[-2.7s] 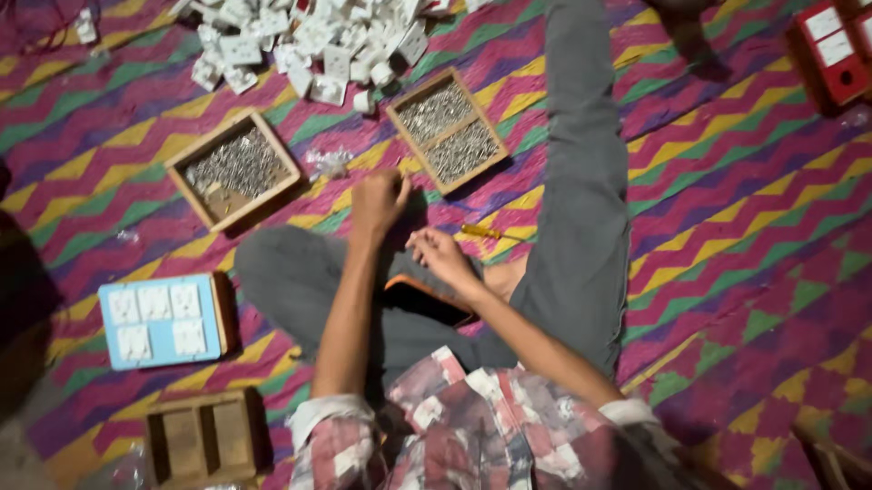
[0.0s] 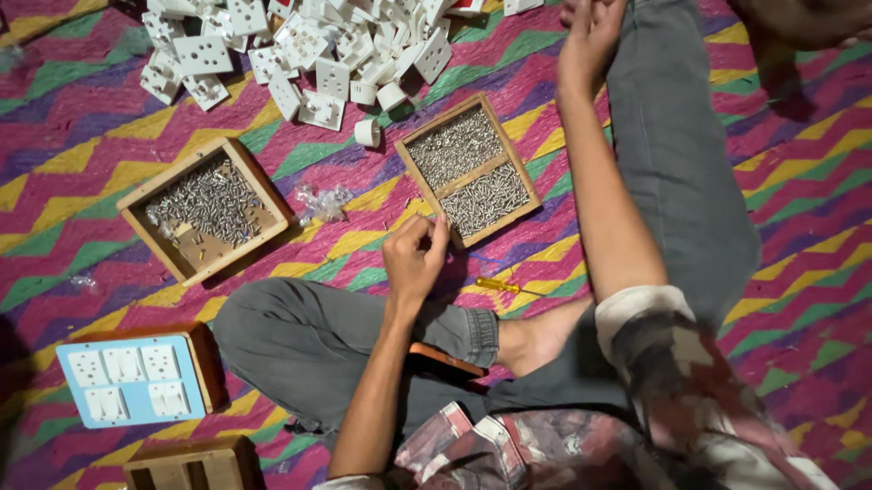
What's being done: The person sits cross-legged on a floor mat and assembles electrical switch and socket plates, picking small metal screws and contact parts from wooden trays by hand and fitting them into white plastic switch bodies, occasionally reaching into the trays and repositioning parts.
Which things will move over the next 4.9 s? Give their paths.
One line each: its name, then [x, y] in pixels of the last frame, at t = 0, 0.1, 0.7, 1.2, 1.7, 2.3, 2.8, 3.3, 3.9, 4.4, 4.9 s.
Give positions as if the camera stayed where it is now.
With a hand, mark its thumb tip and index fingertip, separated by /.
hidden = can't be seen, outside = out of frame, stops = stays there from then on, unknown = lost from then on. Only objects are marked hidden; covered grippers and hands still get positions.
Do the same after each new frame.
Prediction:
left hand: [442, 217]/[433, 239] [442, 216]/[433, 237] [451, 217]/[445, 228] [547, 258]/[546, 250] [538, 238]/[529, 232] [373, 165]/[361, 172] [436, 208]/[425, 195] [356, 188]/[328, 159] [360, 171]/[363, 161] [344, 165]/[326, 135] unknown

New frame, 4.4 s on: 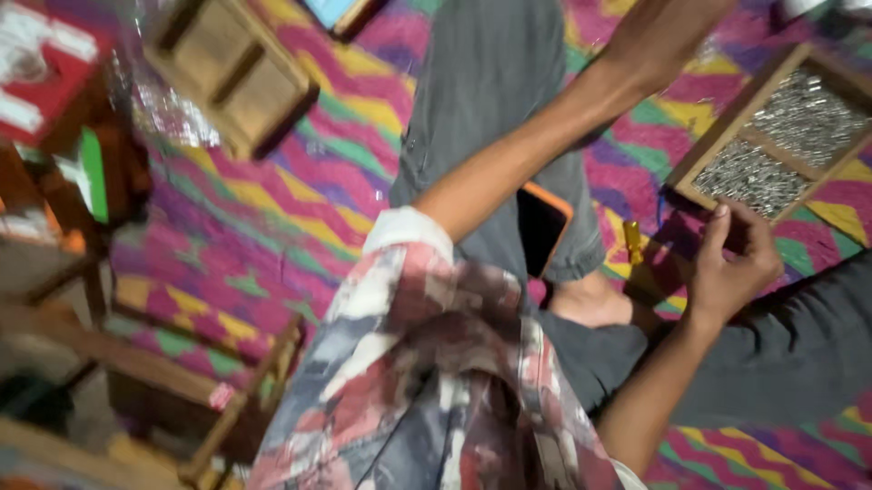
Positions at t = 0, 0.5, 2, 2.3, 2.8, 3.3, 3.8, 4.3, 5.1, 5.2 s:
yellow-handled screwdriver: [634, 245] [634, 245] [644, 247] [729, 294] [789, 331] [729, 252] [729, 257] [747, 260] [719, 234] [713, 234]
small clear plastic packet: hidden hidden [669, 176] [674, 172] [695, 178] [689, 196] [687, 205] [693, 209] [698, 194] [693, 183]
right hand: [724, 213]/[722, 209] [774, 163]/[816, 140] [625, 246]/[646, 246] [710, 314]/[709, 312] [733, 328]/[732, 310] [691, 210]/[703, 200] [690, 213]/[692, 216] [714, 229]/[707, 226] [701, 223]/[693, 217] [694, 225]/[681, 215]

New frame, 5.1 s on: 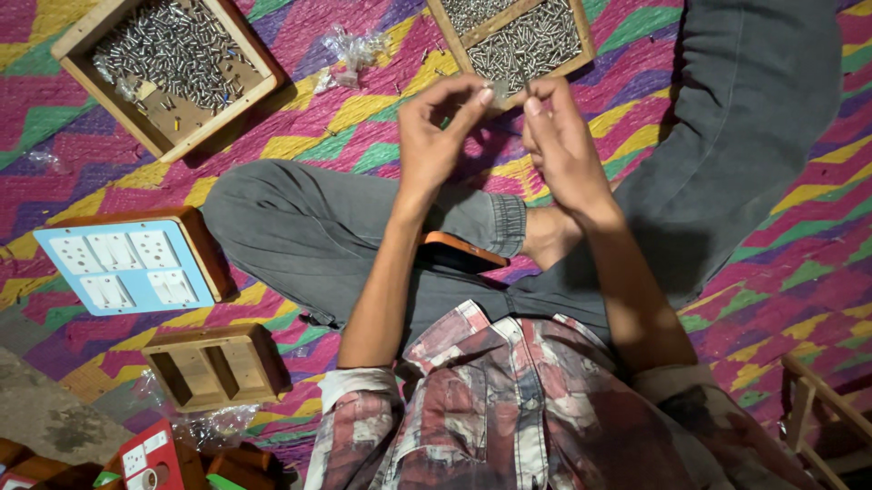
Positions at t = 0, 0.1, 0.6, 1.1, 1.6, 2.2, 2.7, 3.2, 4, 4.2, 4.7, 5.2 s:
yellow-handled screwdriver: [535, 109] [530, 116] [507, 125] [557, 99] [609, 73] [549, 109] [526, 128] [511, 144] [469, 149] [453, 142] [455, 136] [457, 124]
small clear plastic packet: [501, 93] [490, 90] [485, 96] [492, 101] [477, 96] [495, 97] [482, 115] [461, 120] [424, 122] [413, 107] [409, 106] [418, 98]
left hand: [486, 98]/[485, 86] [476, 92]/[475, 82] [474, 93]/[471, 83] [480, 102]/[479, 84] [476, 94]/[476, 89] [489, 101]/[489, 91] [471, 101]/[479, 101] [446, 102]/[454, 100] [414, 100]/[414, 96] [400, 89]/[399, 88] stops
right hand: [527, 107]/[519, 108] [522, 116]/[510, 118] [503, 123]/[495, 93] [501, 114]/[501, 105] [590, 56]/[584, 54] [503, 98]/[505, 89] [494, 109]/[492, 110] [476, 125]/[478, 126] [433, 134]/[430, 133] [419, 122]/[419, 115] [421, 116]/[424, 110] [425, 103]/[430, 86]

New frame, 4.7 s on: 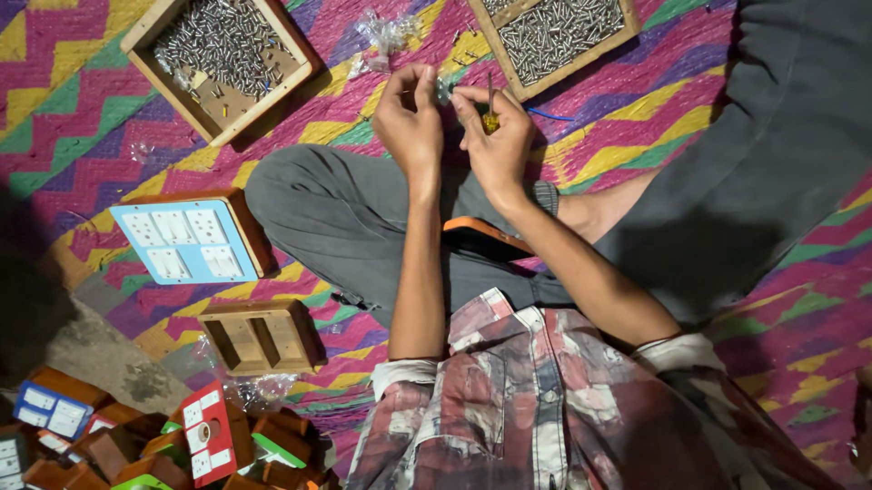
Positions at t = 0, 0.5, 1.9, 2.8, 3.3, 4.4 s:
yellow-handled screwdriver: [490, 118] [491, 106] outside outside [525, 1] outside
small clear plastic packet: [444, 88] [453, 80] outside outside outside [448, 18]
left hand: [425, 70]/[424, 72] [429, 69]/[429, 71] [483, 3]/outside [488, 12]/outside [481, 13]/outside [454, 17]/[432, 22]
right hand: [456, 99]/[459, 92] [459, 85]/[465, 67] outside outside outside outside

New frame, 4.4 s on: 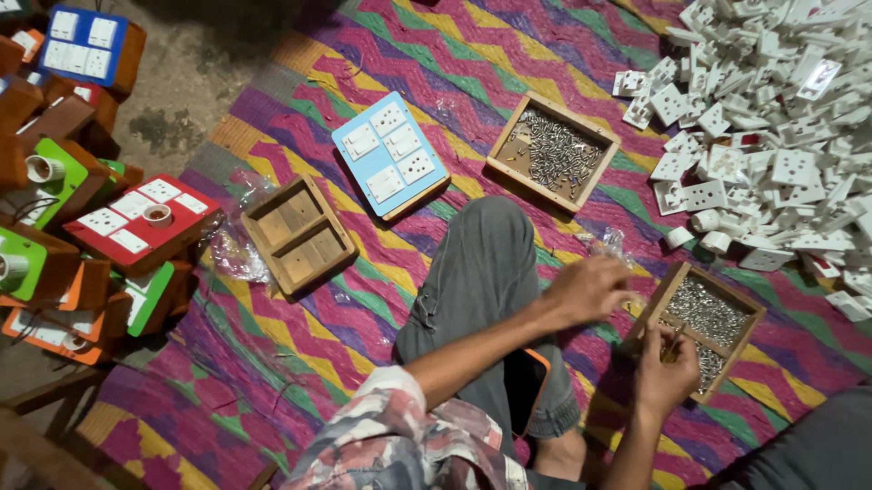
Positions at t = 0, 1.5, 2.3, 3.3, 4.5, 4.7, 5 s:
yellow-handled screwdriver: [669, 351] [638, 407] [684, 380] hidden hidden hidden [669, 376]
small clear plastic packet: hidden hidden [652, 334] [639, 327] [637, 328] [625, 326] [620, 326]
left hand: [639, 297]/[623, 282] [574, 238]/[575, 230] [633, 316]/[633, 311] [624, 315]/[625, 312] [628, 322]/[632, 318] [616, 324]/[622, 319] [612, 319]/[615, 320]
right hand: [654, 325]/[658, 331] [627, 379]/[630, 382] [664, 349]/[684, 339] [637, 347]/[643, 329] [625, 336]/[632, 337] [678, 351]/[680, 349] [658, 349]/[675, 335]

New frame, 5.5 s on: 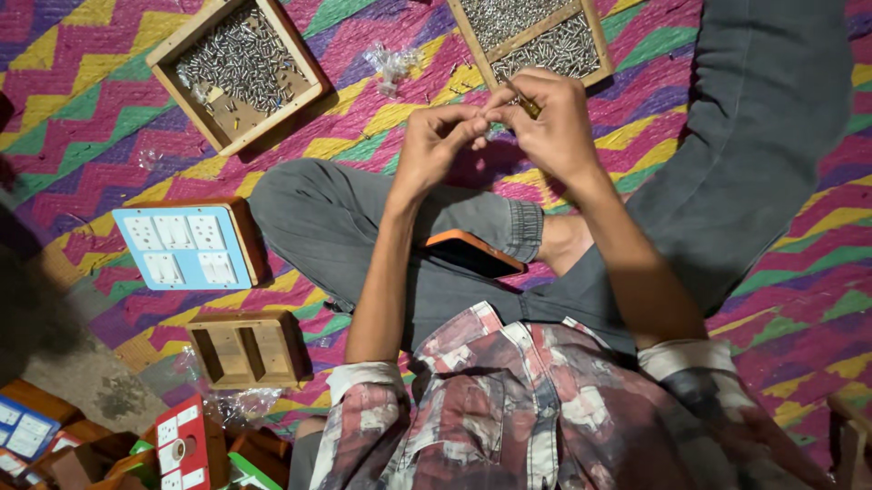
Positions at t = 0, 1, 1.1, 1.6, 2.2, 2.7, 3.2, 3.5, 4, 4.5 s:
yellow-handled screwdriver: [529, 106] [590, 108] [583, 111] [580, 113] [589, 108] [588, 118] [553, 118] [547, 121] hidden hidden
small clear plastic packet: [486, 120] [455, 102] [449, 103] [402, 78] [238, 65] stops
small clear plastic packet: hidden hidden hidden hidden hidden [422, 92] [498, 120] [502, 102] [488, 93] [491, 106]
left hand: [482, 123]/[488, 122] [451, 100]/[457, 102] [444, 99]/[449, 105] [394, 85]/[398, 84] [387, 92]/[373, 71] [425, 88]/[422, 86] [482, 110]/[483, 104] [496, 111]/[497, 103] [473, 98]/[475, 93] [477, 106]/[479, 96]
right hand: [496, 107]/[495, 103] [569, 116]/[566, 95] [565, 118]/[564, 97] [558, 119]/[559, 97] [558, 114]/[563, 91] [539, 110]/[541, 97] [508, 115]/[509, 111] [513, 105]/[509, 106] [519, 99]/[502, 92] [497, 120]/[494, 102]

